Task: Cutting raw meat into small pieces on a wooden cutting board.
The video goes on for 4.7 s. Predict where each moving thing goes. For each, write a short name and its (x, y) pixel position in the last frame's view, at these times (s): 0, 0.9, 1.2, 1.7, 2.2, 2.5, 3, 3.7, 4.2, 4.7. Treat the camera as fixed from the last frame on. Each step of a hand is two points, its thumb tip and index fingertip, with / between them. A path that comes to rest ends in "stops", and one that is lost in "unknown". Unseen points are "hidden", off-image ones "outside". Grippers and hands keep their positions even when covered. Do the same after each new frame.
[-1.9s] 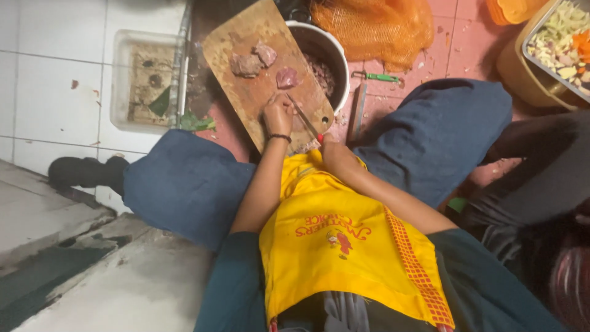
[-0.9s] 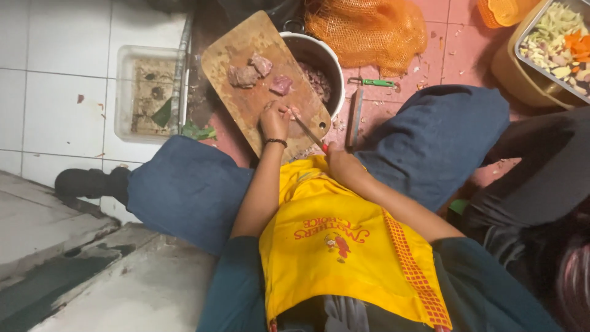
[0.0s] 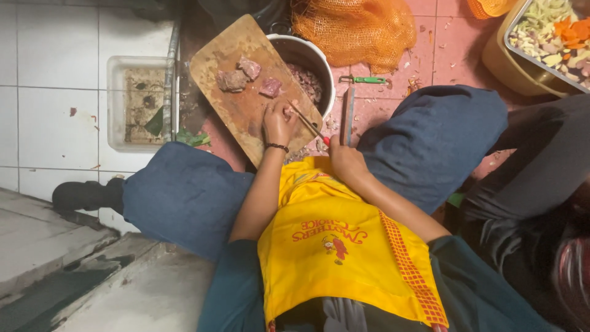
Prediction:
red-handled knife: (313, 127) (306, 125) (298, 112) (303, 117) (307, 118) (307, 129) (300, 121) (301, 128) (306, 128) (327, 109)
left hand: (295, 114)/(288, 108) (285, 113)/(283, 104) (288, 111)/(287, 109) (293, 122)/(288, 117) (288, 120)/(284, 113) (286, 117)/(284, 114) (284, 114)/(282, 110) (281, 111)/(279, 113) (265, 105)/(269, 99) (275, 101)/(272, 93)
right hand: (333, 149)/(337, 145) (321, 144)/(325, 140) (316, 133)/(318, 126) (321, 138)/(325, 132) (325, 139)/(330, 135) (325, 149)/(332, 146) (312, 139)/(317, 137) (313, 156)/(318, 146) (325, 146)/(331, 140) (335, 128)/(345, 122)

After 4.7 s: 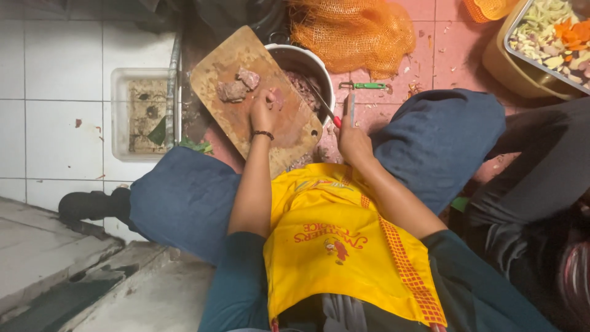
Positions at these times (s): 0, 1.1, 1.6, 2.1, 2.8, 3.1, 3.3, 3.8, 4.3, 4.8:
red-handled knife: (327, 110) (297, 133) (297, 130) (296, 127) (303, 128) (294, 123) (299, 119) (289, 111) (302, 127) (297, 122)
pink raw meat chunk: (275, 97) (285, 115) (285, 114) (285, 111) (287, 106) (285, 109) (285, 109) (280, 121) stops
left hand: (276, 103)/(273, 95) (280, 117)/(277, 112) (279, 114)/(276, 111) (277, 109)/(275, 107) (281, 111)/(277, 107) (274, 113)/(269, 106) (262, 110)/(258, 108) (278, 121)/(273, 109) (281, 119)/(279, 110) (280, 115)/(280, 113)
right hand: (335, 129)/(345, 123) (319, 164)/(311, 136) (320, 158)/(307, 130) (321, 155)/(305, 128) (318, 163)/(308, 130) (320, 149)/(302, 123) (323, 147)/(306, 123) (317, 132)/(298, 110) (326, 156)/(313, 130) (316, 156)/(310, 124)

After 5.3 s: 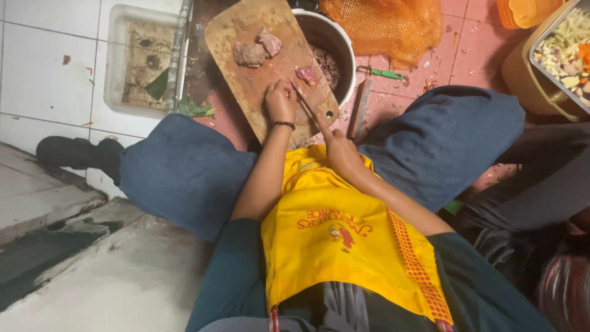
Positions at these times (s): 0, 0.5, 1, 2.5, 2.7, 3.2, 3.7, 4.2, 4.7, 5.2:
red-handled knife: (311, 110) (314, 113) (317, 115) (335, 89) (338, 101) (335, 108) (328, 112) (324, 109) (322, 111) (322, 115)
pink raw meat chunk: (292, 91) (296, 92) (299, 95) (304, 96) (302, 94) (306, 91) (305, 90) (307, 89) (307, 93) (303, 95)
left hand: (290, 90)/(288, 89) (291, 87)/(290, 89) (290, 89)/(289, 88) (310, 102)/(303, 94) (288, 93)/(290, 87) (297, 94)/(300, 85) (306, 94)/(305, 89) (304, 92)/(306, 82) (305, 97)/(304, 91) (301, 98)/(300, 94)
right hand: (329, 148)/(321, 114) (330, 149)/(323, 115) (335, 149)/(324, 118) (358, 120)/(349, 97) (363, 137)/(354, 114) (353, 146)/(347, 119) (348, 152)/(342, 119) (342, 138)/(331, 110) (343, 141)/(333, 112) (343, 150)/(336, 118)

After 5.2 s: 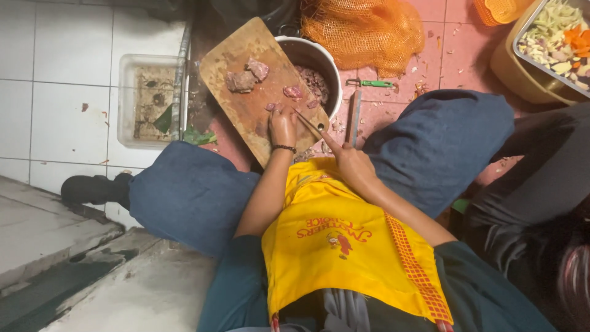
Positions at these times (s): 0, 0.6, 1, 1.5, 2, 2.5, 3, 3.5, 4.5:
left hand: (294, 114)/(292, 111) (294, 112)/(294, 104) (272, 111)/(277, 101) (298, 116)/(297, 104) (295, 115)/(292, 111) (296, 110)/(290, 104) (290, 111)/(284, 106) (288, 117)/(286, 114) (290, 116)/(286, 112)
right hand: (338, 159)/(327, 130) (334, 162)/(325, 130) (329, 169)/(322, 135) (340, 154)/(330, 125) (337, 162)/(326, 131) (331, 151)/(321, 122) (334, 158)/(323, 128) (331, 157)/(319, 128) (327, 150)/(319, 123)

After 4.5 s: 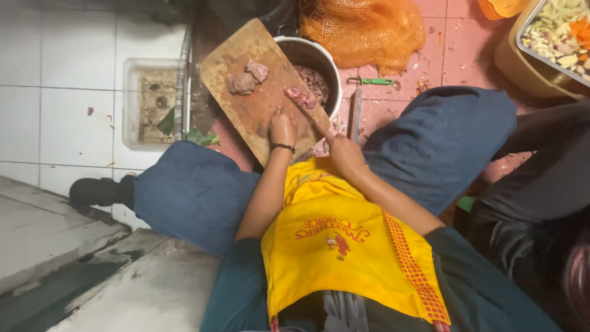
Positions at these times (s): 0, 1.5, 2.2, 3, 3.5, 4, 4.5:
red-handled knife: (311, 117) (316, 120) (314, 117) (318, 106) (321, 109) (311, 121) (311, 122)
left hand: (291, 115)/(287, 111) (287, 108)/(280, 107) (284, 110)/(279, 103) (288, 113)/(283, 109) (295, 108)/(296, 105) (289, 104)/(283, 95) (289, 105)/(289, 102)
right hand: (328, 148)/(318, 121) (337, 147)/(323, 121) (337, 147)/(325, 122) (340, 144)/(331, 120) (339, 142)/(333, 117) (335, 150)/(323, 123) (334, 152)/(320, 124)

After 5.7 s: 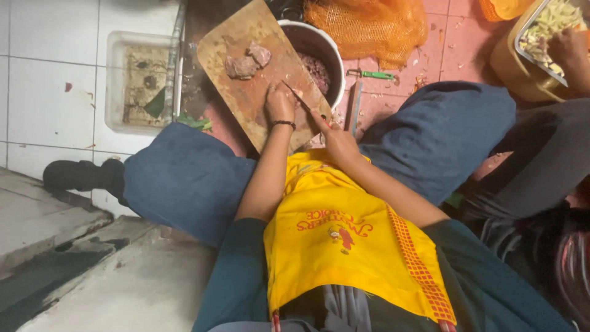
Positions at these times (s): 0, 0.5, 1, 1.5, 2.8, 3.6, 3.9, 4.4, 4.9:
red-handled knife: (306, 106) (307, 109) (312, 104) (313, 103) (317, 99) (316, 104) (308, 99) stops
pink raw meat chunk: (294, 93) (294, 94) (296, 105) (291, 101) (293, 89) hidden hidden (295, 85) hidden
right hand: (332, 139)/(316, 110) (328, 135)/(311, 109) (337, 136)/(321, 110) (340, 135)/(324, 110) (336, 132)/(325, 107) (338, 135)/(321, 110) (330, 127)/(314, 103) stops

